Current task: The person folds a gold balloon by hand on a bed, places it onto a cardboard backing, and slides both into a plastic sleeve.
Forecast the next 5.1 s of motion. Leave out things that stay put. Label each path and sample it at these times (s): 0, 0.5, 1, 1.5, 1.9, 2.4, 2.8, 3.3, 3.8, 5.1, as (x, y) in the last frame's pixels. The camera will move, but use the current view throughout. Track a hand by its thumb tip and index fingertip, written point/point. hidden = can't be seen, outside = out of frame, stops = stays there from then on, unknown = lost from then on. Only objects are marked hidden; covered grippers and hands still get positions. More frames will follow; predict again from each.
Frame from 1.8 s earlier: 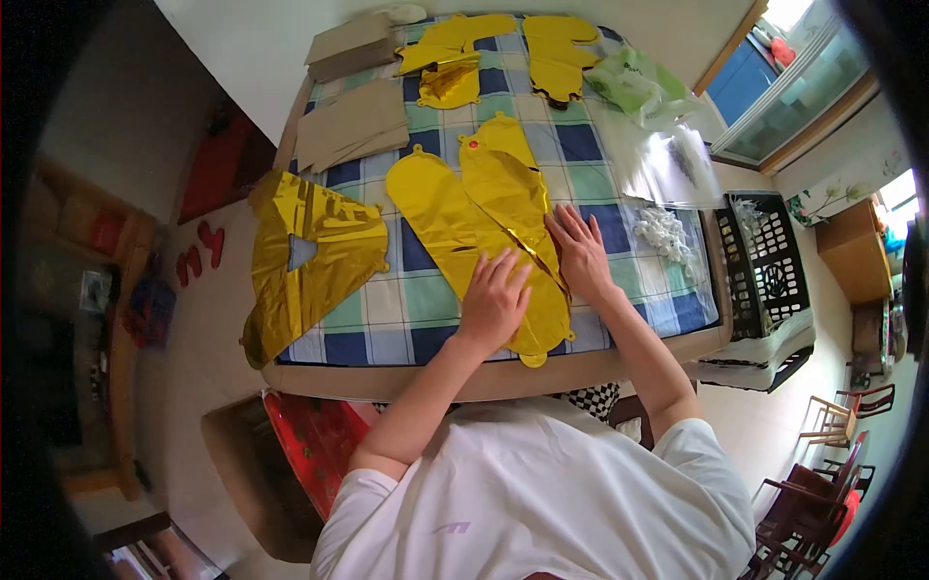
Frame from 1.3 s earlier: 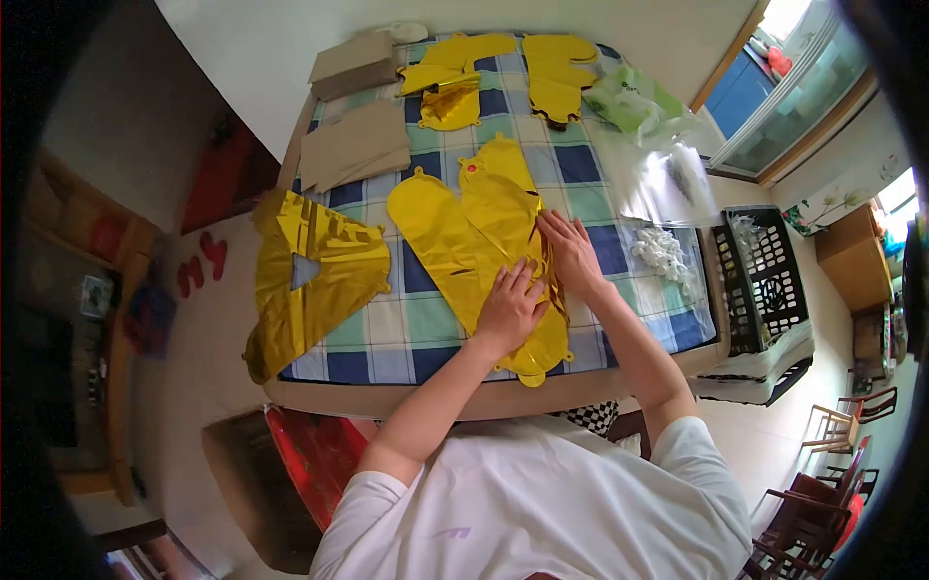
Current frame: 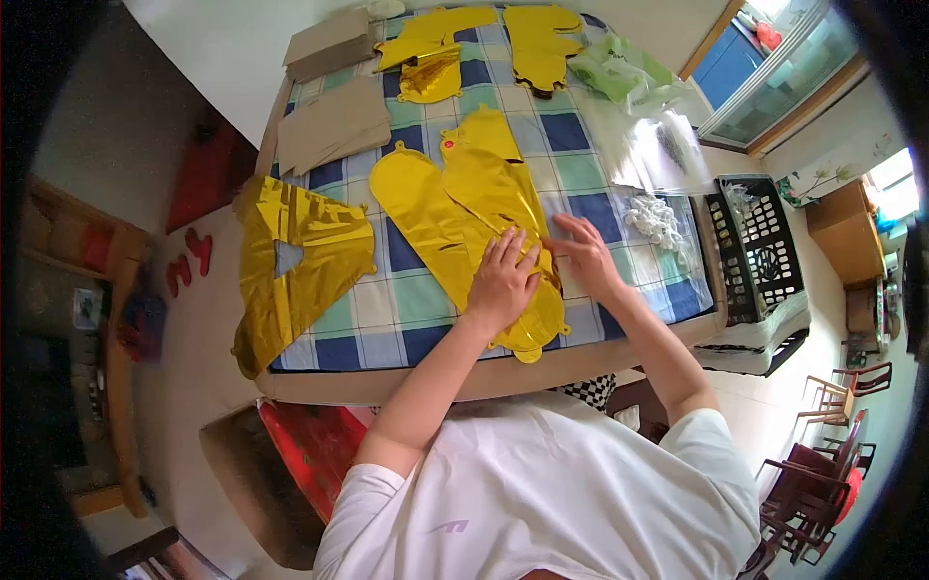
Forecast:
gold Y-shaped foil balloon: (479, 220) (479, 219) (474, 232) (483, 227) (500, 226) (506, 228) (502, 228) (500, 230) (499, 233) (502, 242)
left hand: (537, 275)/(535, 248) (537, 275)/(537, 249) (405, 223)/(383, 218) (417, 173)/(432, 171) (462, 177)/(473, 163) (503, 216)/(484, 183) (501, 218)/(484, 185) (484, 194)/(472, 166) (477, 186)/(464, 160) (470, 285)/(468, 248)
right hand: (571, 257)/(546, 240) (568, 240)/(552, 215) (522, 214)/(521, 187) (524, 213)/(521, 187) (524, 213)/(521, 187) (524, 202)/(521, 179) (506, 192)/(495, 166) (500, 195)/(495, 172) (491, 201)/(489, 173) (492, 200)/(489, 174)

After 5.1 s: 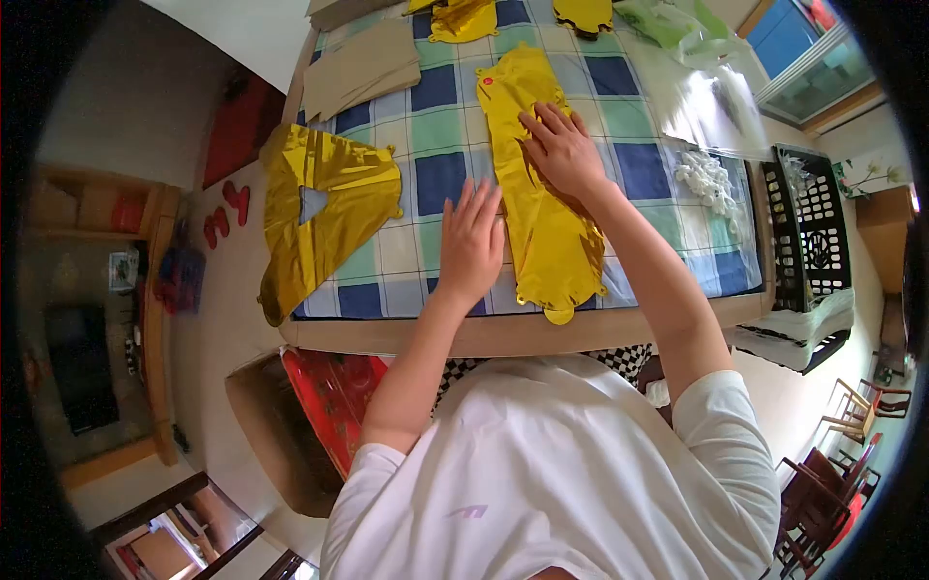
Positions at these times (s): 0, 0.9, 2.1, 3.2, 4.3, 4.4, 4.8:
gold Y-shaped foil balloon: (540, 188) (539, 188) (540, 174) (539, 176) (528, 120) stops
cardboard backing sheet: (360, 68) (360, 68) (360, 68) (362, 73) (544, 196) stops
left hand: (502, 233)/(500, 192) (536, 332)/(541, 272) (533, 161)/(513, 126) (531, 167)/(512, 138) (514, 251)/(509, 216) (514, 244)/(510, 209) (538, 224)/(537, 188)
right hand: (529, 142)/(526, 114) (530, 141)/(528, 114) (537, 134)/(532, 107) (396, 92)/(394, 86) (601, 211)/(601, 174) stops

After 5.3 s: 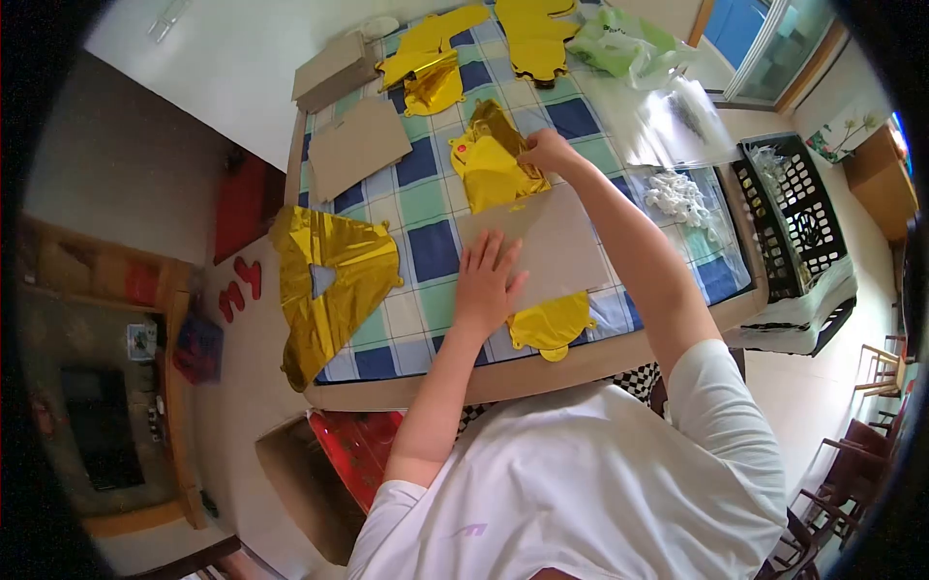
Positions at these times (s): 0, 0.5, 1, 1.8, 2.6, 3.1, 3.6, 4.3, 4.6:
gold Y-shaped foil balloon: (502, 177) (534, 265) (534, 274) (538, 277) (537, 272) (536, 269) (541, 264) (535, 233) (518, 195)
cardboard backing sheet: (534, 249) (580, 252) (586, 272) (586, 272) (577, 235) (574, 224) (571, 215) (656, 249) (539, 301)
left hand: (521, 276)/(516, 241) (527, 297)/(516, 250) (505, 287)/(490, 249) (497, 242)/(489, 212) (507, 246)/(500, 216) (510, 247)/(502, 216) (510, 240)/(500, 212) (503, 215)/(488, 189) (502, 215)/(488, 188)
right hand: (517, 160)/(528, 156) (565, 202)/(557, 187) (505, 227)/(489, 205) (520, 248)/(498, 226) (590, 267)/(595, 259) (582, 235)/(595, 233) (580, 224)/(591, 222) (708, 221)/(714, 224) (615, 254)/(622, 254)

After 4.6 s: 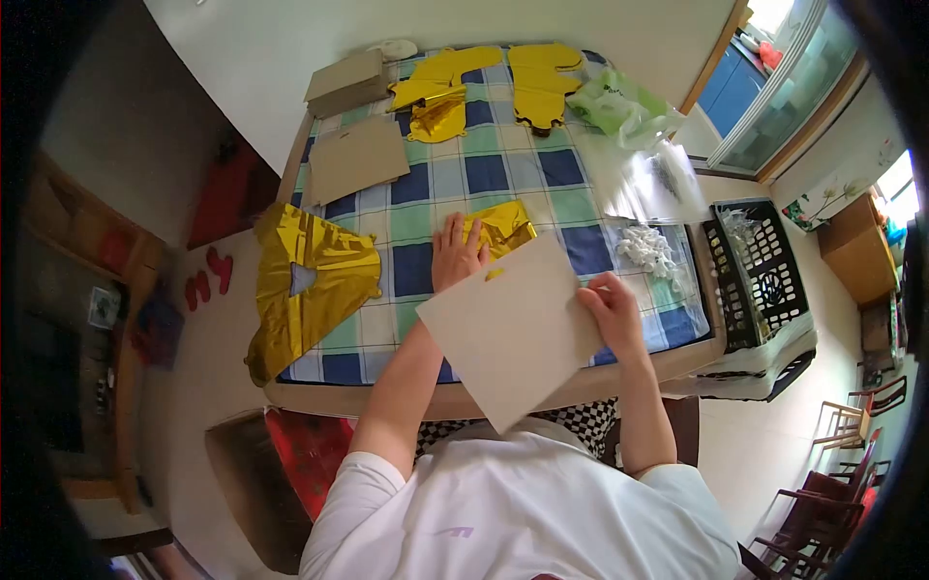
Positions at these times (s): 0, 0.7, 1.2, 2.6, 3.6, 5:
cardboard backing sheet: (509, 328) (522, 334) (524, 336) (495, 304) (522, 315) (509, 318)
left hand: (484, 246)/(475, 219) (484, 246)/(475, 221) (506, 313)/(500, 285) (518, 284)/(514, 250) (527, 337)/(526, 301) (468, 216)/(455, 215)
right hand: (585, 291)/(591, 292) (543, 254)/(554, 252) (542, 256)/(554, 250) (551, 277)/(559, 273) (569, 271)/(572, 273) (540, 319)/(540, 286)

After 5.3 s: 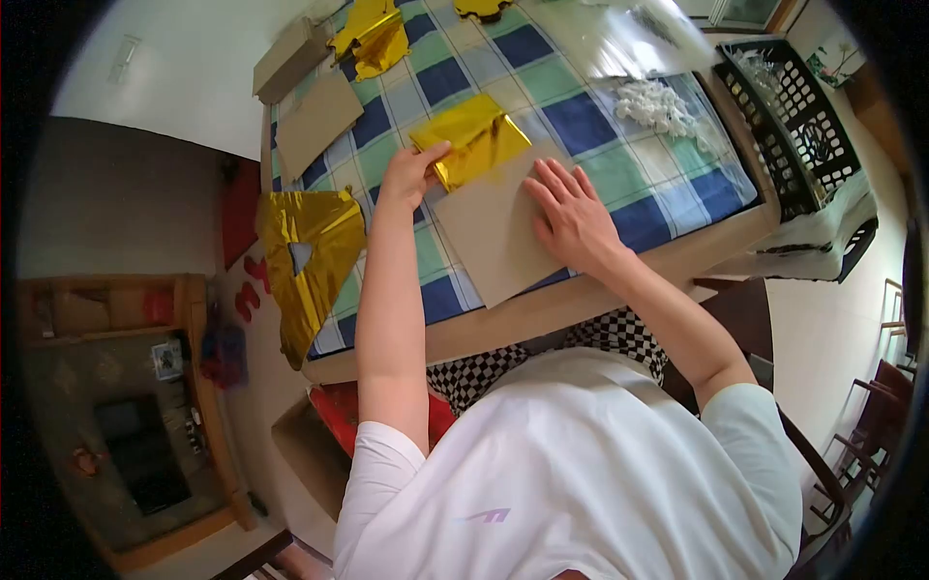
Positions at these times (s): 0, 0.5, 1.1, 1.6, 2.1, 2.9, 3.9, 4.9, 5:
gold Y-shaped foil balloon: (472, 141) (510, 199) (512, 196) (498, 208) (498, 199) (500, 193) (514, 198) stops
cardboard backing sheet: (508, 225) (515, 255) (523, 254) (523, 254) (518, 240) (517, 231) (529, 225) (502, 175) (485, 185)
left hand: (440, 139)/(441, 138) (454, 213)/(472, 199) (530, 216)/(525, 178) (455, 208)/(447, 193) (443, 191)/(434, 194) (509, 208)/(478, 169) stops
right hand: (541, 214)/(534, 180) (556, 205)/(548, 173) (573, 198)/(557, 168) (516, 183)/(505, 149) (520, 180)/(508, 147) (511, 184)/(499, 153) (591, 192)/(605, 189) (569, 158)/(567, 143) (542, 167)/(537, 136)

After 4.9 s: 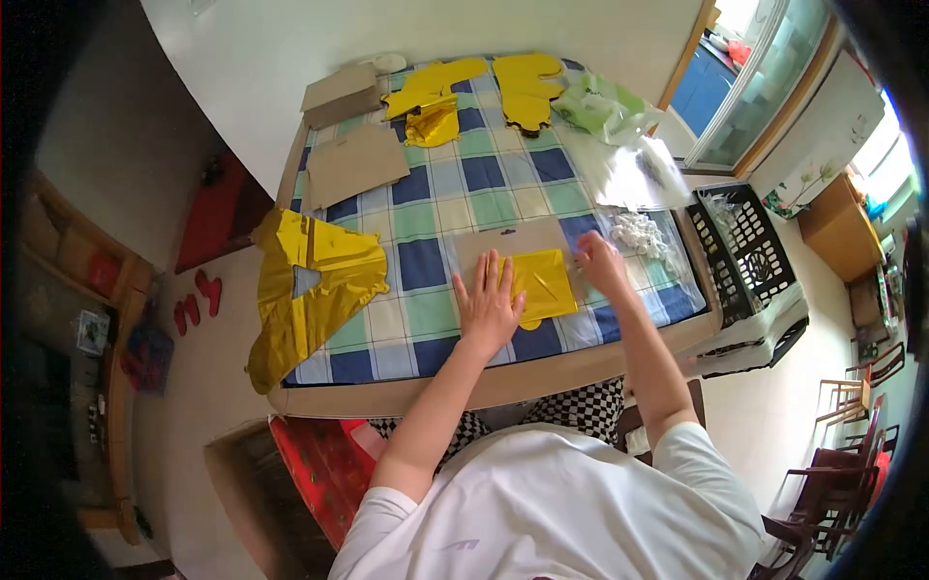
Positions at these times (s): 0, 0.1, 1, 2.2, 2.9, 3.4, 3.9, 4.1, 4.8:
gold Y-shaped foil balloon: (534, 286) (533, 283) (518, 274) hidden (514, 273) (522, 271) stops
left hand: (520, 294)/(506, 259) (520, 292)/(506, 256) (465, 278)/(456, 255) (483, 267)/(458, 236) (505, 307)/(521, 259) (501, 279)/(520, 257) (498, 273)/(518, 253) unknown
right hand: (572, 261)/(573, 250) (556, 264)/(559, 239) (528, 274)/(527, 243) unknown

